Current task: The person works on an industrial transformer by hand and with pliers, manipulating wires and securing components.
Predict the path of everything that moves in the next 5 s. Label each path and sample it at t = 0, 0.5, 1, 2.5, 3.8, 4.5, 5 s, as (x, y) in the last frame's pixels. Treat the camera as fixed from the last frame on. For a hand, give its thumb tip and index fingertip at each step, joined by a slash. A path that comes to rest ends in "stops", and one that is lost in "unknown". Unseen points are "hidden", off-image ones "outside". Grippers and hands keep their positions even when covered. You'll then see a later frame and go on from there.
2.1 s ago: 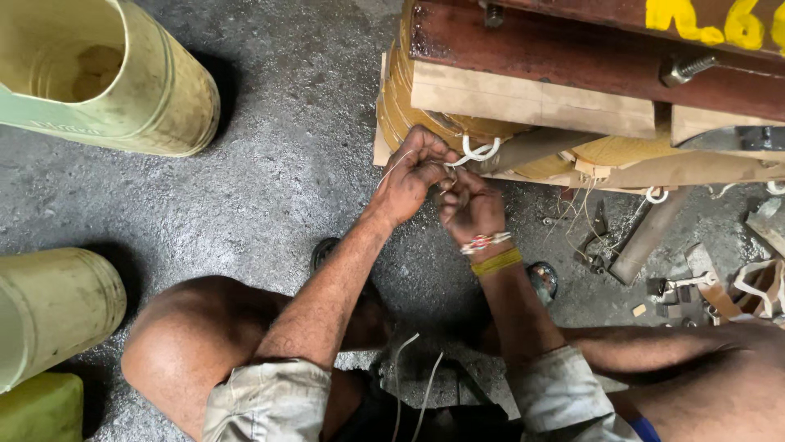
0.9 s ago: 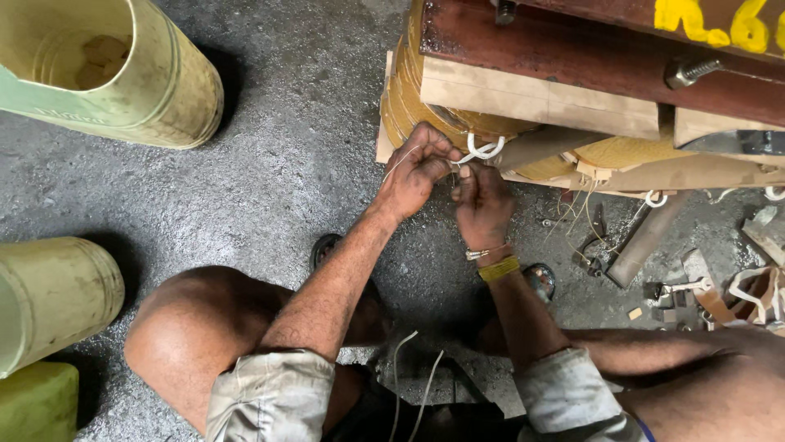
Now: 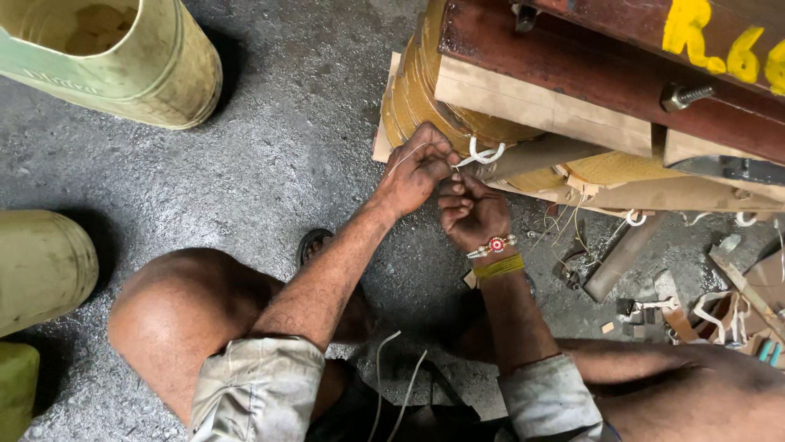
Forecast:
dark metal cutting pliers: hidden hidden hidden outside hidden (503, 211) (494, 204)
left hand: (443, 165)/(443, 152) (443, 166)/(444, 153) (442, 165)/(439, 153) (434, 166)/(439, 154) (456, 175)/(459, 174) (451, 181)/(455, 176) (445, 185)/(453, 178)
right hand: (462, 175)/(449, 182) (473, 169)/(459, 179) (467, 179)/(464, 183) (462, 169)/(455, 178) (742, 234)/(746, 219) (483, 228)/(502, 225) (481, 225)/(502, 220)

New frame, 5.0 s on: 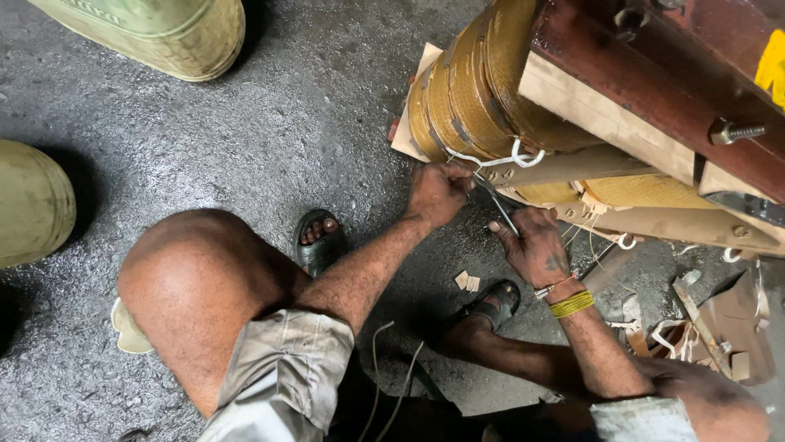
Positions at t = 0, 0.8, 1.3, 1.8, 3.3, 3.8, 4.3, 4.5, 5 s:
dark metal cutting pliers: (502, 210) (534, 272) outside outside hidden hidden hidden hidden hidden
long white sleeving strands: (390, 381) (390, 381) (390, 381) (390, 381) (390, 381) (375, 411) (347, 436) (382, 418) (489, 428)
white-sleeved coil lead wire: (478, 163) (488, 156) (499, 173) (500, 170) (497, 185) stops
left hand: (463, 185)/(472, 179) (475, 171)/(475, 152) (466, 173)/(468, 161) (463, 166)/(468, 159) (394, 257)/(383, 245) (422, 338)/(374, 339) (407, 400)/(371, 384) (425, 379)/(402, 382) (491, 340)/(488, 354)
right hand: (495, 228)/(514, 226) (529, 279)/(541, 287) outside outside (444, 190)/(437, 194) (429, 313)/(429, 313) (496, 326)/(496, 323) (495, 321)/(496, 317) (529, 323)/(527, 295)

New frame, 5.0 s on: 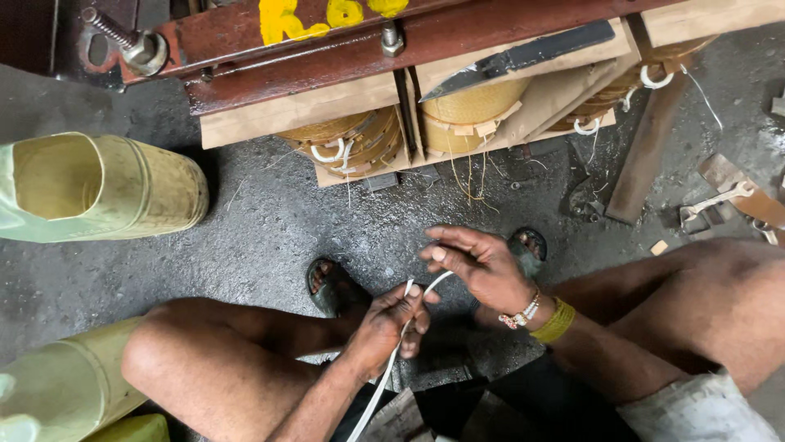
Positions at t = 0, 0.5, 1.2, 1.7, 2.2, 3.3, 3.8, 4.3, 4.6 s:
dark metal cutting pliers: hidden hidden hidden hidden hidden outside outside (477, 253) (467, 287)
long white sleeving strands: (390, 362) (414, 363) (418, 360) (404, 366) (393, 353) (379, 355) (371, 366) (353, 375) (348, 369)
left hand: (415, 287)/(434, 299) (421, 280)/(442, 279) (436, 289)/(444, 299) (433, 290)/(438, 301) (412, 299)/(425, 302) (416, 295)/(420, 291) (419, 291)/(421, 283) (404, 282)/(405, 281) (404, 280)/(404, 279)
right hand: (446, 255)/(433, 231) (447, 251)/(437, 233) (441, 271)/(432, 250) (437, 275)/(427, 257) (449, 249)/(444, 233) (525, 9)/outside (557, 0)/outside (485, 273)/(474, 255) (474, 299)/(456, 296)

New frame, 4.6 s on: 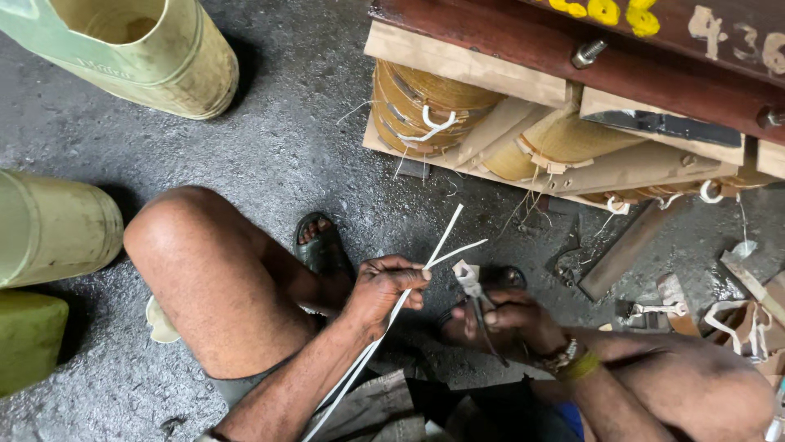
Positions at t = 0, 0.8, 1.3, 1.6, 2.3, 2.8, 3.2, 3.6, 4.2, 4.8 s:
dark metal cutting pliers: (480, 307) (465, 296) (463, 296) (467, 309) (454, 311) (446, 312) (443, 315) (563, 237) (768, 42) hidden
long white sleeving strands: (380, 338) (370, 351) (362, 351) (365, 341) (379, 337) (384, 339) (381, 339) (346, 326) (362, 341) (362, 341)
thin bare lead wire: hidden hidden hidden (451, 168) hidden hidden hidden hidden hidden (423, 179)
left hand: (426, 276)/(424, 275) (424, 275)/(424, 275) (422, 277)/(423, 277) (424, 293)/(435, 291) (423, 304)/(440, 289) (427, 314)/(446, 300) (423, 317)/(450, 299) (369, 276)/(399, 262) (412, 240)/(421, 238) (413, 212)/(410, 205)
right hand: (484, 320)/(463, 311) (455, 310)/(458, 292) (458, 311)/(470, 306) (458, 324)/(472, 328) (454, 333)/(468, 334) (440, 326)/(456, 301) (436, 333)/(452, 326) (549, 231)/(558, 210) (600, 172)/(613, 158) (434, 172)/(425, 178)

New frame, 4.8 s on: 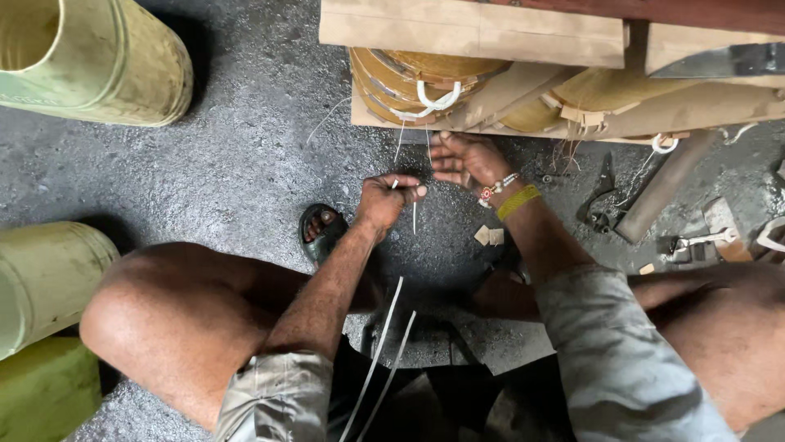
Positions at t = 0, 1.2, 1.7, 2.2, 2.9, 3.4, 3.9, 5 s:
short white sleeve piece: (415, 211) (428, 196) (428, 165) (435, 146) (431, 138) (430, 140) (431, 140) (433, 146)
short white sleeve piece: (395, 185) (398, 174) (403, 154) hidden hidden hidden (406, 144) (411, 141)
thin bare lead wire: (428, 147) (427, 146) (432, 131) (439, 115) hidden hidden hidden hidden
left hand: (422, 193)/(418, 185) (431, 171)/(427, 166) (424, 137)/(427, 134) (431, 142)/(437, 143) (425, 135)/(433, 137) (424, 140)/(433, 140) (431, 137)/(433, 139) (426, 140)/(437, 132)
right hand: (442, 144)/(432, 151) (421, 144)/(415, 146) (438, 121)/(444, 117) (437, 118)/(449, 113) (440, 117)/(450, 111) (439, 115)/(452, 109) (443, 104)/(452, 108) (454, 140)/(447, 146)

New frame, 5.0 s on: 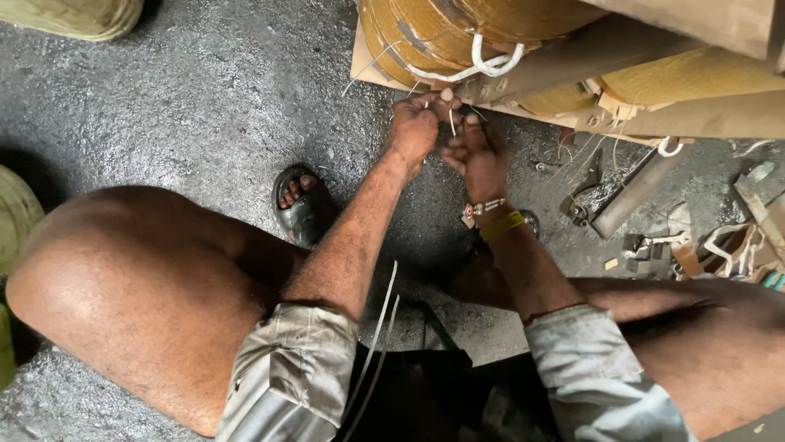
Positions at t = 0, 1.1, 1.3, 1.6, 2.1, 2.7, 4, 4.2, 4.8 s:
short white sleeve piece: (426, 107) (423, 110) (433, 114) (426, 116) (449, 112) (425, 168) (424, 167) (421, 167) (421, 151)
thin bare lead wire: (412, 90) hidden hidden hidden hidden hidden hidden hidden (456, 99)
left hand: (444, 108)/(458, 101) (444, 92)/(455, 97) (449, 101)/(458, 103) (457, 111)/(460, 114) (471, 105)/(479, 114) (450, 111)/(460, 115) (448, 103)/(454, 115) (441, 110)/(446, 122) (393, 152)/(401, 133)
right hand: (473, 112)/(463, 119) (455, 145)/(453, 145) (458, 144)/(453, 144) (455, 140)/(451, 144) (461, 142)/(456, 147) (451, 146)/(446, 145) (445, 156)/(445, 157) (451, 153)/(456, 149) (442, 111)/(440, 103)

